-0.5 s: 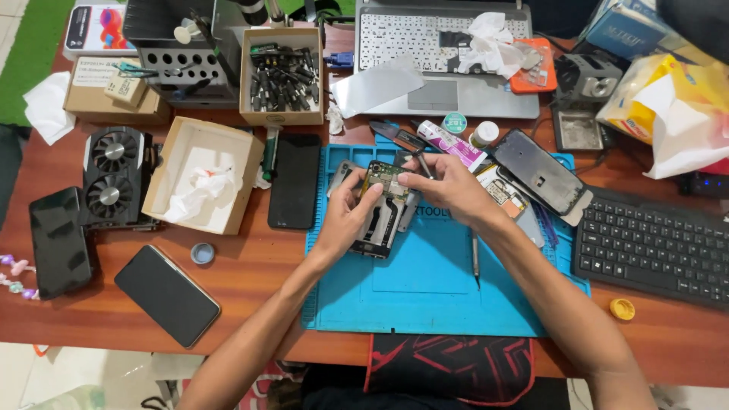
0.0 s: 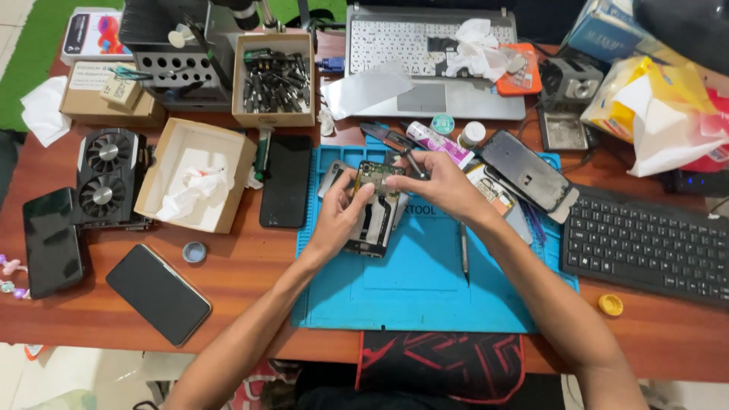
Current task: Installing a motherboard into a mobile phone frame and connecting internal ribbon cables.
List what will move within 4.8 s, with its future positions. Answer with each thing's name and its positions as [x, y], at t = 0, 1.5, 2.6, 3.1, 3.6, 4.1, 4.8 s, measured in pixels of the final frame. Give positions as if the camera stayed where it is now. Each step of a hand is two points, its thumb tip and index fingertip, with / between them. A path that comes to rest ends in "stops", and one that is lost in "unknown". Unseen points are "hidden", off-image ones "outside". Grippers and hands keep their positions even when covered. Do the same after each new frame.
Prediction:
right hand: [383, 182]/[388, 171] [383, 180]/[389, 181] [385, 177]/[389, 177] [387, 169]/[389, 156] stops

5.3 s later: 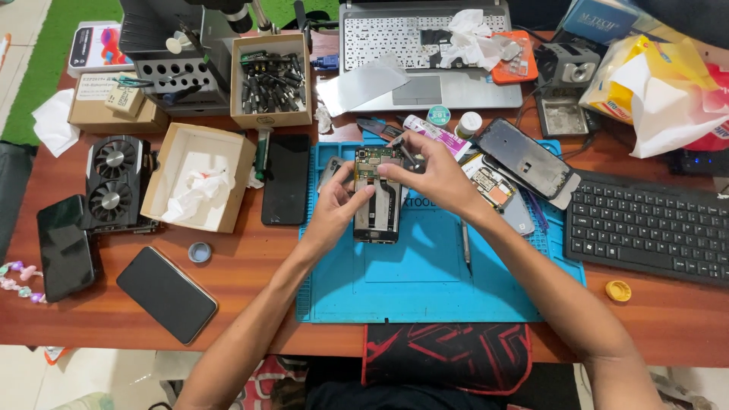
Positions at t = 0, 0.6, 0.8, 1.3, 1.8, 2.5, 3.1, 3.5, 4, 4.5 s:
open phone frame with motherboard: [377, 195] [379, 195] [378, 196] [379, 197] [378, 198] [374, 197] [350, 181] [305, 162] [332, 174] [332, 169]
slim dark metal hand tool: [406, 154] [406, 159] [405, 159] [405, 160] [406, 160] [403, 156] [415, 149] [425, 145] [418, 144] [435, 145]
black phone battery: hidden hidden hidden hidden hidden hidden [398, 164] [398, 164] [398, 164] [407, 152]
left hand: [377, 185]/[378, 162] [377, 186]/[379, 161] [376, 187]/[378, 163] [373, 188]/[376, 162] [379, 186]/[382, 160] [374, 173]/[381, 163] [346, 164]/[342, 152] [295, 143]/[291, 142] [329, 157]/[325, 148] [322, 152]/[320, 143]
right hand: [384, 168]/[389, 153] [375, 172]/[385, 158] [375, 171]/[384, 158] [374, 173]/[386, 159] [374, 173]/[385, 159] [373, 162]/[379, 164] [390, 155]/[391, 138] [410, 155]/[405, 148] [413, 174]/[412, 143] [425, 150]/[417, 138]

